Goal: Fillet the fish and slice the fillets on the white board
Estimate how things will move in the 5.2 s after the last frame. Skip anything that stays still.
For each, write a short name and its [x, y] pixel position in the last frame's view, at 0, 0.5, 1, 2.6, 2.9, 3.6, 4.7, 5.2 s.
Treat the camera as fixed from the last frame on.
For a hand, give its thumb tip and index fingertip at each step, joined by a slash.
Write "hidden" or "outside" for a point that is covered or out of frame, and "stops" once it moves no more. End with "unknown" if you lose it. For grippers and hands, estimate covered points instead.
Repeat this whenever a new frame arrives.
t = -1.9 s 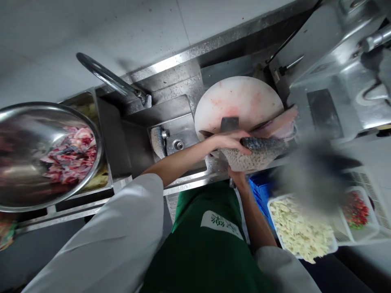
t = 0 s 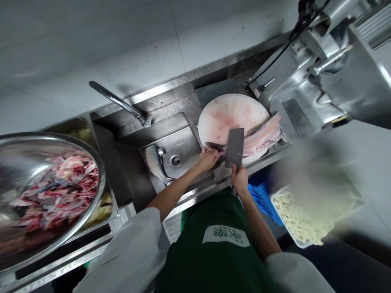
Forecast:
steel cleaver: [235, 148] [235, 147] [235, 147] [232, 134] [247, 130] [285, 157] [221, 141] [215, 146]
large headless scaly fish with tail: [247, 150] [250, 148] [247, 148] [244, 147] [235, 151] [249, 134] [227, 127] [224, 129]
pink fish fillet: [265, 133] [265, 133] [265, 133] [265, 133] [229, 149] [174, 173] stops
left hand: [219, 155]/[218, 157] [217, 156]/[217, 158] [218, 156]/[217, 157] [204, 159]/[200, 163] unknown

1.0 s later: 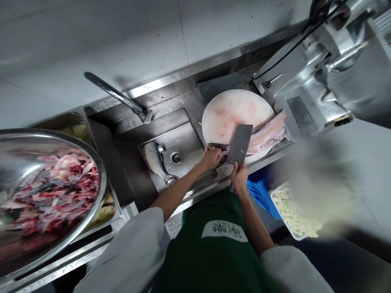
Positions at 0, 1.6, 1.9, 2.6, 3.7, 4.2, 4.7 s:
steel cleaver: [239, 145] [237, 132] [253, 128] [291, 156] [227, 139] [220, 145] [226, 133]
large headless scaly fish with tail: [252, 146] [249, 145] [240, 149] [255, 132] [233, 125] [229, 127] [232, 124]
pink fish fillet: [269, 131] [269, 131] [232, 146] [175, 170] stops
left hand: [222, 154]/[220, 155] [208, 157]/[204, 161] unknown
right hand: [237, 158]/[235, 162] [233, 148]/[233, 151] [249, 146]/[248, 151] [287, 176]/[285, 182] [252, 150]/[243, 148] [246, 151]/[245, 147] [243, 144]/[246, 144]

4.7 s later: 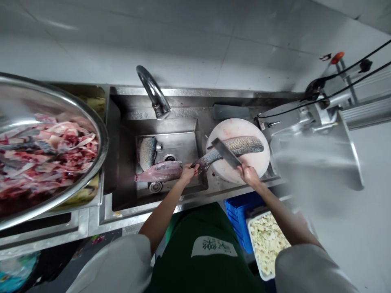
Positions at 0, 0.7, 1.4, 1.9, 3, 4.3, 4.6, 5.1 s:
steel cleaver: [226, 153] [218, 153] [275, 176] [268, 167] [271, 175] [262, 159] [277, 170] [262, 177]
large headless scaly fish with tail: [235, 147] [236, 149] [233, 151] hidden [220, 149] [226, 159] [228, 154] [230, 154]
left hand: [203, 163]/[195, 169] [200, 138]/[201, 135] [259, 150]/[260, 147] unknown
right hand: [239, 167]/[240, 167] [226, 167]/[222, 161] [273, 193]/[270, 194] [269, 183]/[265, 184] [270, 191]/[267, 192] [263, 174]/[260, 177] [274, 183]/[270, 185] [262, 190]/[263, 195]

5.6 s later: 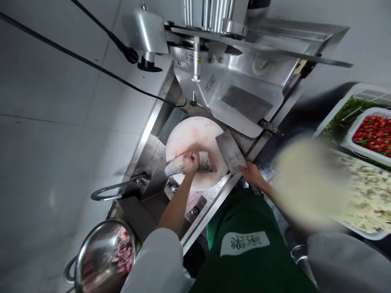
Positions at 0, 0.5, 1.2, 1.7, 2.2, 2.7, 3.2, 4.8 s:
steel cleaver: [230, 151] [220, 153] [217, 149] [218, 150] [216, 155] [242, 157] [240, 154] [215, 172]
large headless scaly fish with tail: [191, 164] [191, 161] [189, 161] [185, 162] [185, 163] [200, 162] [204, 160] [198, 159]
left hand: [194, 152]/[194, 158] [190, 150]/[193, 154] [189, 150]/[191, 155] [189, 148]/[190, 154] [191, 147]/[192, 154] [215, 145]/[216, 152] [212, 151]/[209, 154] [199, 153]/[202, 154]
right hand: [238, 167]/[241, 170] [227, 167]/[229, 171] [224, 170]/[225, 172] [226, 167]/[229, 168] [222, 169]/[224, 172] [240, 174]/[251, 179] [238, 175]/[248, 181] [217, 178]/[221, 181]

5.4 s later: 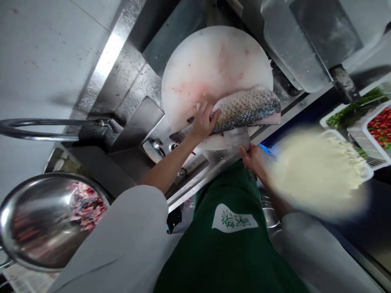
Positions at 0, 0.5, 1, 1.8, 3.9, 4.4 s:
steel cleaver: [236, 139] hidden hidden [219, 137] [231, 136] [228, 136]
left hand: [221, 111]/[214, 112] [217, 111]/[217, 105] [203, 113]/[197, 97] [180, 126]/[179, 123] [194, 118]/[184, 108] [240, 112]/[235, 93]

